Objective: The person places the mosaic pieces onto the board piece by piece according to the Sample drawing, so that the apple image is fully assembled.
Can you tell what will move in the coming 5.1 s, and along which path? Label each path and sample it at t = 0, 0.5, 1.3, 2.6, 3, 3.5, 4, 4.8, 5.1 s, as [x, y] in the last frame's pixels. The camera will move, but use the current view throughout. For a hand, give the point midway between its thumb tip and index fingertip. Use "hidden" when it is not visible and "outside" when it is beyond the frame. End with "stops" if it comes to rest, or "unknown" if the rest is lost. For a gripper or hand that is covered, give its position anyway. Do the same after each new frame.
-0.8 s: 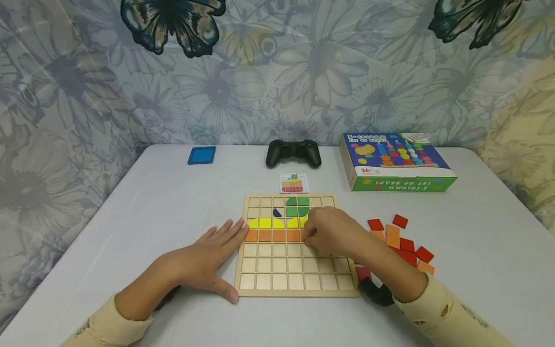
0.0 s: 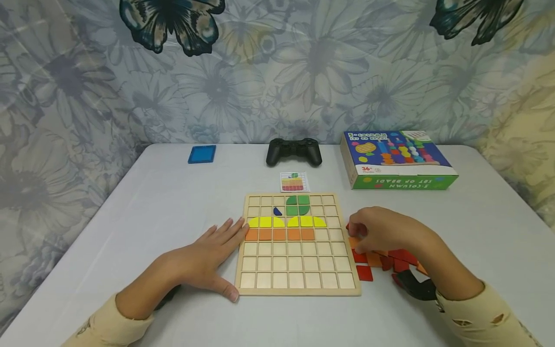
orange square tile: [355, 242] [356, 239] [333, 237] [322, 234] stops
orange square tile: [393, 229] [393, 229] [393, 229] [393, 229] [392, 228] [391, 226] [377, 220] [273, 240] [252, 245]
right hand: [360, 249] [362, 239] [339, 235] [395, 232] [398, 233] [397, 228] [384, 221] [282, 238] [263, 244]

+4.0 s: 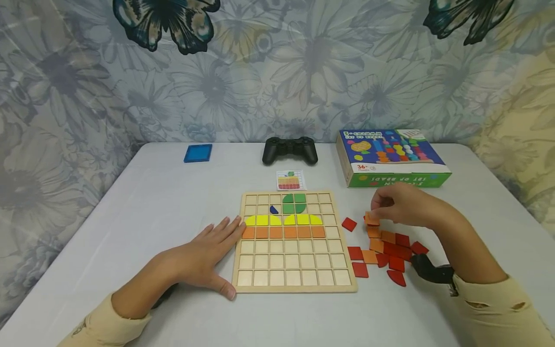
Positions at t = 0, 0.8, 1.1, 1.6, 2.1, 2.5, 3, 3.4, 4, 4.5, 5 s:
orange square tile: [372, 218] [269, 238] [249, 243] stops
orange square tile: [369, 256] [369, 256] [369, 256] [369, 256] [369, 256] [369, 256] [369, 257] [369, 257] [369, 252] [339, 238] [296, 240]
right hand: [379, 218] [278, 236] [259, 242] [256, 248] [262, 248] [283, 256] [372, 262] [373, 261] [373, 252] [344, 237] [305, 239]

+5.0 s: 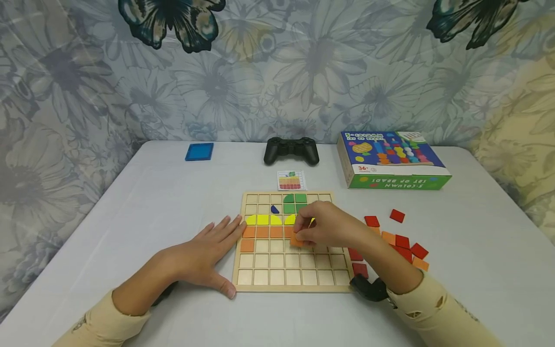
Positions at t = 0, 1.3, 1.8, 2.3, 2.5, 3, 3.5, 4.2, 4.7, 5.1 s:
orange square tile: [297, 240] [262, 245] stops
orange square tile: hidden hidden [373, 233] [369, 232] [368, 232] [363, 232] [350, 235] [289, 240] [277, 245] [277, 245]
right hand: [306, 239] [296, 248] [377, 238] [378, 239] [375, 238] [371, 235] [358, 235] [299, 237] [286, 246] [323, 247]

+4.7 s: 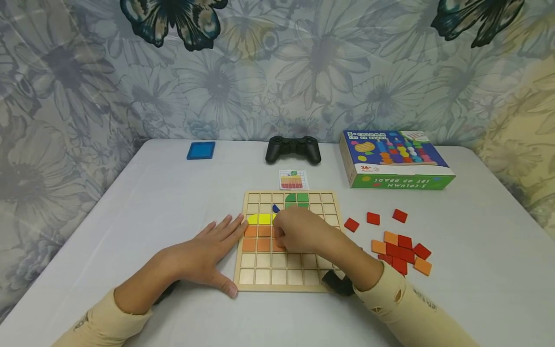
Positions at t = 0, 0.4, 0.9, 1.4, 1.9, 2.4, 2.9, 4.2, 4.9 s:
orange square tile: [378, 247] [377, 247] [376, 248] [377, 248] [356, 242] [321, 238] [294, 244] stops
right hand: [288, 246] [325, 247] [383, 253] [383, 249] [367, 241] [332, 236] [303, 241] [395, 241] [391, 238]

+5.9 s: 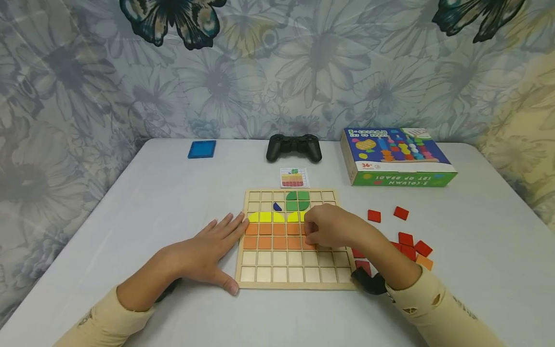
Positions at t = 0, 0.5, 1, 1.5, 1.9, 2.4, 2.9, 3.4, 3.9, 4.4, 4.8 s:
orange square tile: [425, 262] [425, 262] [421, 261] [420, 259] [413, 253] [352, 244] [321, 243] stops
red square tile: [352, 222] [352, 222] [352, 222] [352, 222] [352, 222] [352, 222] [352, 222] [352, 221] [352, 223] [331, 227] [289, 238]
right hand: [316, 243] [365, 247] [432, 268] [427, 263] [418, 259] [356, 253] [325, 251] [359, 227] [359, 230] [336, 230] [297, 244]

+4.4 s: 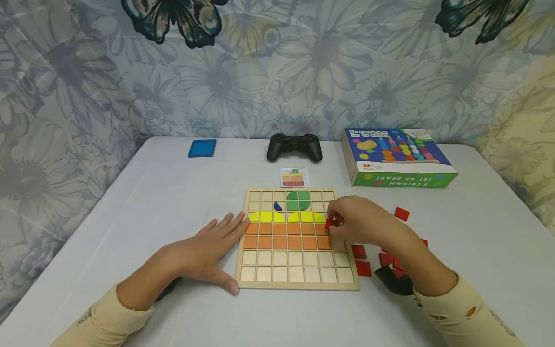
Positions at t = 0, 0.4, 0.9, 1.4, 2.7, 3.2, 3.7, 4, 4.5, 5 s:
red square tile: [331, 227] [290, 238] [251, 256] stops
red square tile: [375, 216] [375, 216] [375, 216] [375, 216] [373, 213] [344, 220] [295, 239] [267, 252] [263, 257] [265, 257]
right hand: [337, 230] [298, 243] [261, 261] [258, 260] [381, 216] [355, 220] [305, 237] [276, 250] [275, 259] [332, 253]

